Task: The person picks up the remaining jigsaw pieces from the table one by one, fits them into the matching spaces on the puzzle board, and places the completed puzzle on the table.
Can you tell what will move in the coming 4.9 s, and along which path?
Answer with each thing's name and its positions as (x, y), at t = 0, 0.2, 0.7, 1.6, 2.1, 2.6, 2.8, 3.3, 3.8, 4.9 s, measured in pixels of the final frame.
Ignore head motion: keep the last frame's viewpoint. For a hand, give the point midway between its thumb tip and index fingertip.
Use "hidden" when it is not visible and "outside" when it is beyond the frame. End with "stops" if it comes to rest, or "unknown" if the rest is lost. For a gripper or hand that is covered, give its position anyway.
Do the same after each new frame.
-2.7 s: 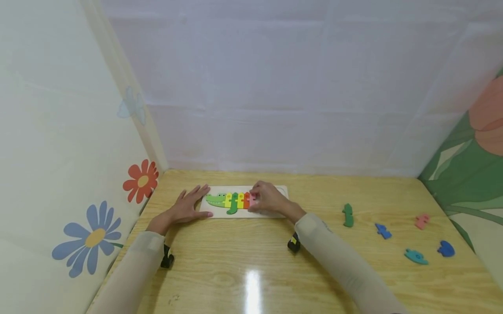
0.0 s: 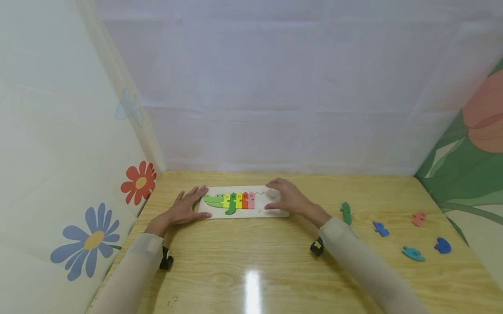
right hand: (257, 197) (259, 197) (267, 196) (283, 197) (293, 197) (306, 196) (311, 196) (325, 197) (344, 199) (378, 203)

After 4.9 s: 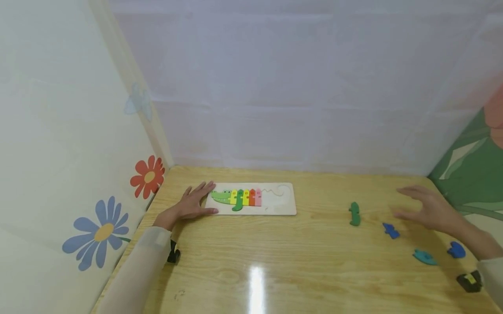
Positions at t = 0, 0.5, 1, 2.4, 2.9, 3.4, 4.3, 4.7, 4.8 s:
right hand: (389, 204) (400, 208) (407, 212) (415, 221) (412, 219) stops

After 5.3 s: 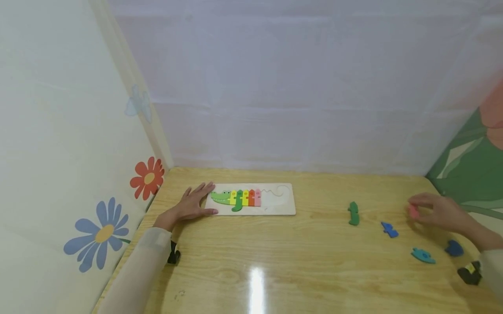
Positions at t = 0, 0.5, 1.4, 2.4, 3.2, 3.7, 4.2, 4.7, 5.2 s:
darker coral pink puzzle piece: (413, 212) (403, 208) (388, 204) (367, 199) (350, 197) (338, 193) (330, 192) (322, 192) (313, 191)
right hand: (402, 211) (392, 208) (378, 204) (356, 197) (339, 194) (328, 192) (319, 191) (310, 189) (303, 190)

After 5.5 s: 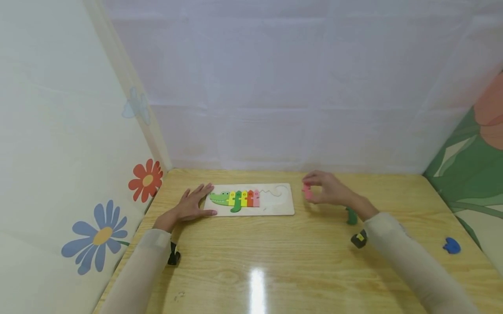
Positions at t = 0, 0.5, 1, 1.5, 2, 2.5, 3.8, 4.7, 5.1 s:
darker coral pink puzzle piece: (307, 192) (300, 192) (294, 194) (286, 194) (277, 195) (269, 196) (262, 199) stops
right hand: (297, 191) (290, 193) (282, 192) (274, 194) (266, 195) (258, 197) (251, 200) stops

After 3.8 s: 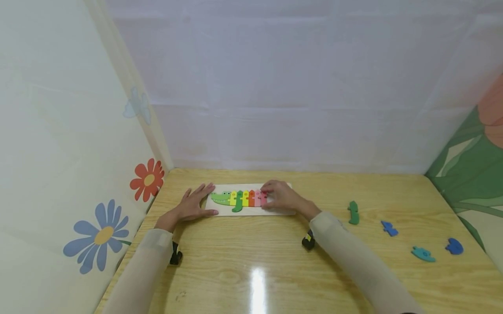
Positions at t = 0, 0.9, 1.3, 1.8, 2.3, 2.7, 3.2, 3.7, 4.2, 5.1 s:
right hand: (252, 200) (252, 200) (251, 200) (250, 199) (257, 198) (264, 197) (273, 197) (283, 199) (293, 201) (313, 203)

